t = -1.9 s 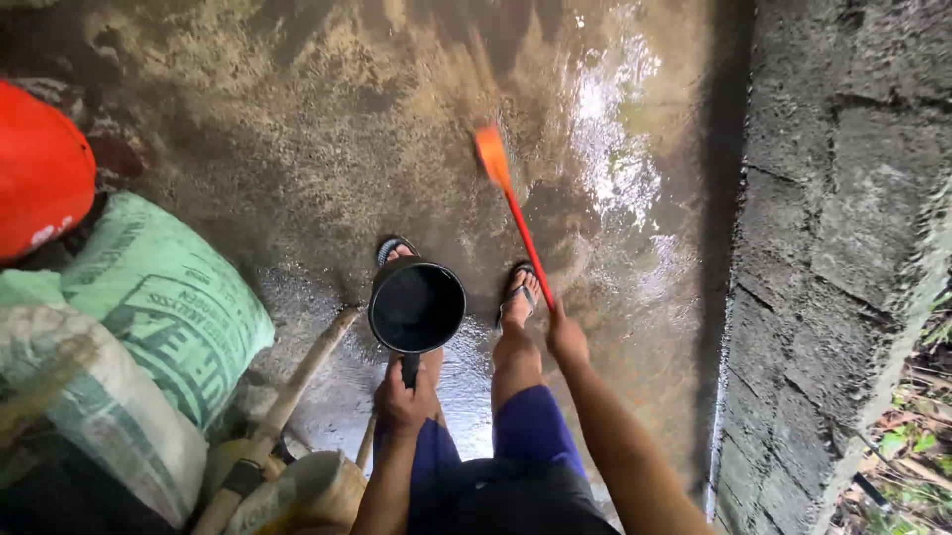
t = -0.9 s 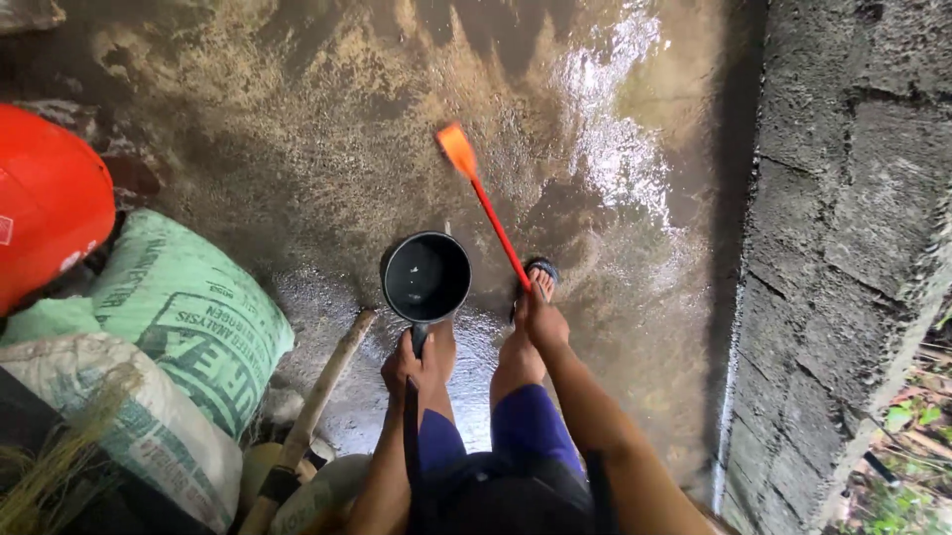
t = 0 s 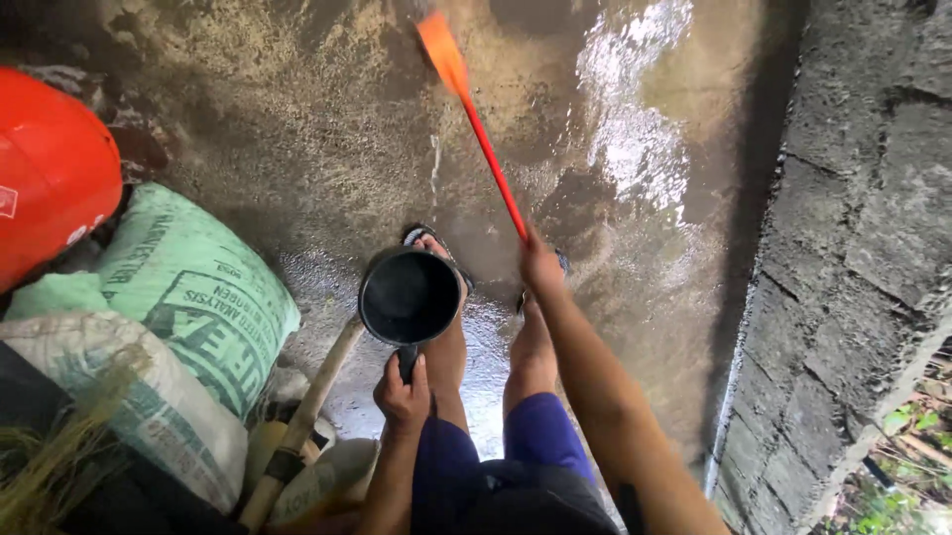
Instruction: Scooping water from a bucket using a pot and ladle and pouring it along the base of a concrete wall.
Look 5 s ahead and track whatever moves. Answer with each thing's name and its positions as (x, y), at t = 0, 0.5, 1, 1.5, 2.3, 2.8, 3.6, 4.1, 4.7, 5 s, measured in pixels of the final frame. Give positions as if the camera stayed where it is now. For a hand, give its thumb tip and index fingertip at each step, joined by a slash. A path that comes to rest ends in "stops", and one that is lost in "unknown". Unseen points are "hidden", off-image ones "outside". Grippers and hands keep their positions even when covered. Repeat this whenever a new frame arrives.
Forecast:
black plastic water dipper: (409, 297) (423, 312) (449, 317) (456, 320) (425, 308) (407, 306) (401, 315) (401, 304) stops
long-handled orange scrub brush: (478, 128) (500, 194) (507, 167) (547, 159) (499, 259) (453, 180) (473, 183) (471, 159) (438, 201) (412, 187)
left hand: (420, 355)/(400, 349) (431, 369)/(413, 362) (456, 373)/(436, 363) (463, 376)/(445, 369) (441, 361)/(423, 356) (426, 358)/(410, 354) (423, 365)/(410, 364) (422, 354)/(404, 350) stops
right hand: (525, 245)/(530, 228) (540, 293)/(546, 276) (547, 272)/(550, 259) (569, 267)/(572, 260) (522, 335)/(523, 325) (490, 280)/(495, 275) (500, 272)/(505, 278) (516, 257)/(520, 259) (473, 294)/(484, 296) (468, 273)/(480, 277)

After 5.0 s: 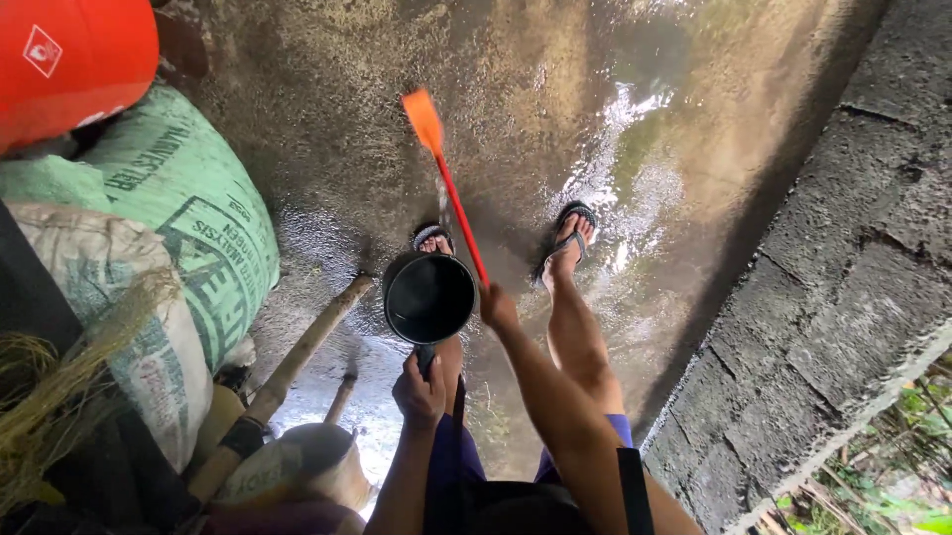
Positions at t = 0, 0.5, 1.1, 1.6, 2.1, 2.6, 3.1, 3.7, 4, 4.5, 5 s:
black plastic water dipper: (428, 299) (461, 282) (534, 249) (527, 238) (531, 244) (519, 184) (510, 182) (481, 171) (446, 165) (446, 147) (443, 156)
long-handled orange scrub brush: (451, 187) (488, 222) (479, 210) (462, 202) (440, 193) (421, 185) (430, 199) (405, 178) (388, 172) (366, 156) (330, 171)
left hand: (437, 357)/(419, 349) (465, 341)/(452, 330) (526, 311)/(514, 300) (488, 302)/(469, 290) (423, 291)/(413, 284) (425, 292)/(406, 269) (422, 301)/(408, 277) (411, 294)/(392, 273) (404, 288)/(384, 265) (393, 274)/(371, 255) (366, 279)/(341, 263)
right hand: (481, 286)/(489, 293) (512, 327)/(507, 320) (514, 292)/(495, 300) (508, 303)/(499, 298) (516, 292)/(522, 303) (512, 248)/(516, 256) (510, 247)/(511, 253) (483, 244)/(483, 236) (457, 238)/(467, 234) (460, 229)/(460, 220) (471, 236)/(469, 230)

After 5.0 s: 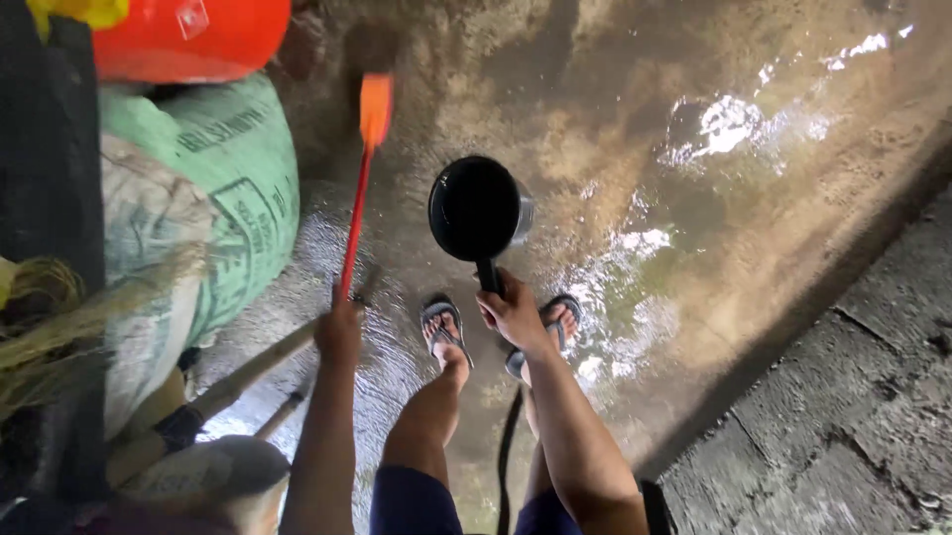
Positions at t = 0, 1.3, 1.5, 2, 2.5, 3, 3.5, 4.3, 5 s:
black plastic water dipper: (479, 211) (487, 240) (496, 242) (513, 248) (514, 254) (515, 250) (514, 258) (532, 273) (540, 349)
long-handled orange scrub brush: (363, 186) (328, 260) (350, 236) (376, 222) (349, 222) (383, 279) (367, 331) (401, 266) (450, 241)
left hand: (357, 296)/(338, 273) (338, 362)/(321, 343) (336, 332)/(320, 315) (350, 344)/(340, 323) (346, 334)/(331, 314) (353, 367)/(343, 349) (355, 420)/(343, 399) (380, 372)/(371, 353) (412, 348)/(403, 330)
right hand: (479, 291)/(478, 284) (491, 321)/(486, 302) (493, 319)/(490, 302) (506, 330)/(503, 312) (505, 332)/(503, 316) (503, 329)/(503, 315) (505, 333)/(504, 320) (518, 344)/(518, 331) (513, 407)/(514, 391)

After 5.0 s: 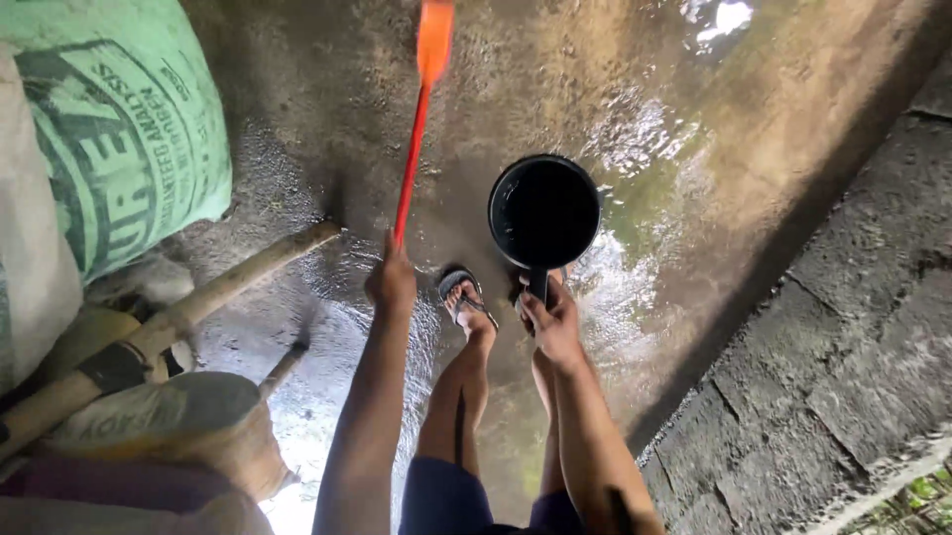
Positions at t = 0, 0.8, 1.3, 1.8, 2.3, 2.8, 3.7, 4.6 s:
black plastic water dipper: (544, 214) (527, 171) (535, 156) (563, 155) (540, 188) (493, 251) (443, 248) (492, 295)
long-handled orange scrub brush: (419, 122) (442, 179) (472, 154) (497, 86) (469, 136) (415, 184) (353, 203) (379, 281)
left hand: (402, 259)/(387, 240) (420, 308)/(405, 281) (430, 290)/(420, 256) (461, 226)/(447, 195) (428, 276)/(416, 253) (407, 306)/(394, 290) (398, 319)/(387, 308) (393, 365)/(374, 349)
right hand: (522, 289)/(521, 273) (515, 260)/(515, 245) (518, 243)/(519, 227) (534, 241)/(536, 229) (523, 272)/(525, 262) (482, 329)/(493, 320) (462, 327)/(465, 319) (487, 369)/(499, 360)

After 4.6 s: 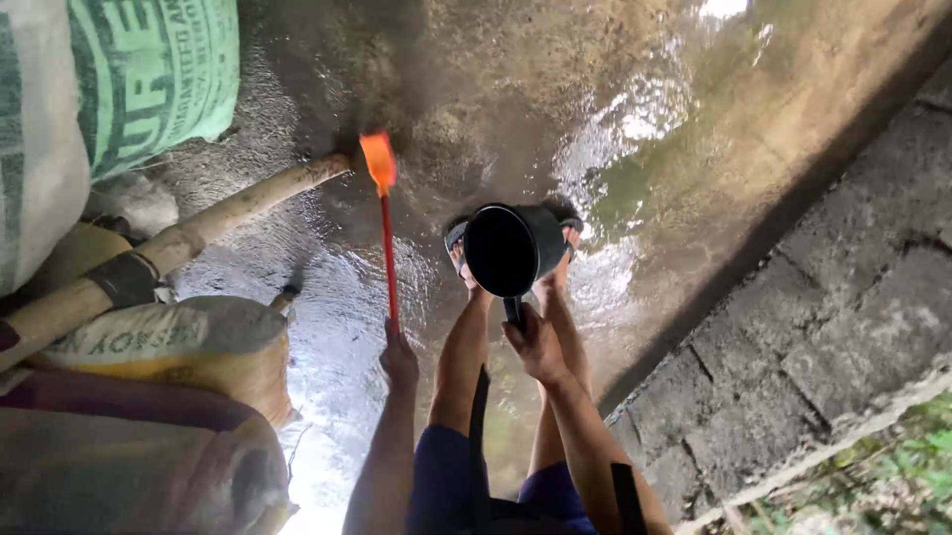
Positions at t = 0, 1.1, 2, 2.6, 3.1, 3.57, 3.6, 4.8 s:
black plastic water dipper: (512, 251) (560, 278) (597, 244) (623, 248) (626, 273) (603, 322) (603, 322) (663, 273)
long-handled orange scrub brush: (387, 232) (466, 211) (530, 183) (551, 169) (580, 140) (567, 185) (577, 171) (606, 178)
left hand: (396, 319)/(377, 302) (454, 304)/(441, 283) (494, 280)/(484, 253) (507, 275)/(503, 276) (539, 244)/(530, 234) (531, 290)/(521, 280) (538, 273)/(528, 267) (551, 284)/(541, 278)
right hand: (502, 324)/(513, 317) (543, 344)/(543, 332) (556, 305)/(561, 294) (575, 305)/(579, 288) (580, 325)/(582, 314) (570, 372)/(572, 355) (571, 372)/(572, 355) (621, 318)/(634, 310)

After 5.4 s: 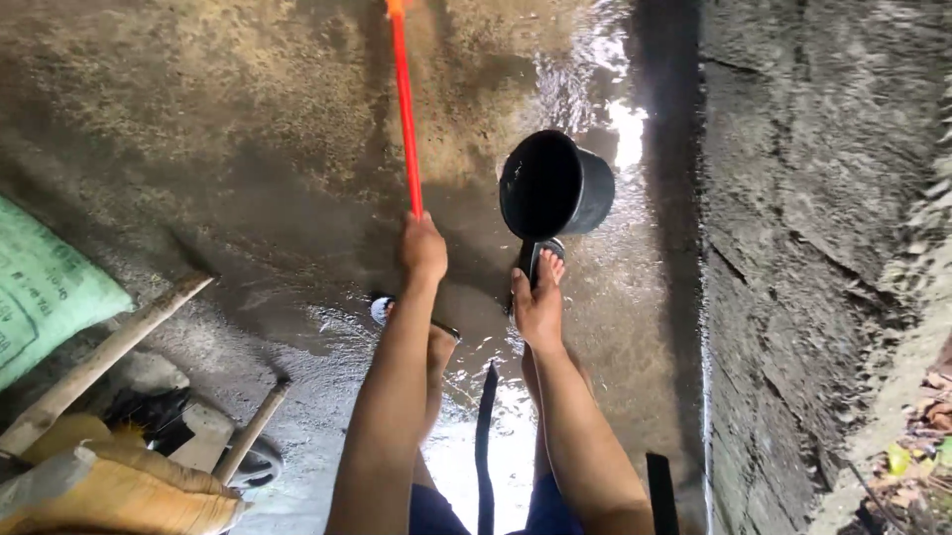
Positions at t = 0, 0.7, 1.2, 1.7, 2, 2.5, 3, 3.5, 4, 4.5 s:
black plastic water dipper: (555, 187) (555, 194) (574, 181) (582, 177) (584, 211) (559, 275) (487, 238) (500, 246) (480, 240) (437, 180)
long-handled orange scrub brush: (405, 86) (413, 146) (426, 81) (494, 86) (510, 248) (464, 182) (466, 176) (466, 208) (458, 189) (510, 232)
left hand: (433, 222)/(437, 231) (440, 281)/(432, 280) (448, 228)/(445, 230) (482, 232)/(477, 239) (488, 344)/(479, 347) (492, 294)/(476, 275) (481, 286)/(508, 294) (507, 279)/(494, 282) (487, 277)/(488, 288) (439, 237)/(446, 250)
right hand: (522, 272)/(549, 251) (521, 275)/(543, 250) (529, 264)/(551, 248) (537, 262)/(552, 247) (545, 288)/(554, 278) (547, 366)/(551, 354) (503, 332)/(502, 304) (498, 332)/(498, 316) (488, 356)/(488, 311) (542, 344)/(546, 318)

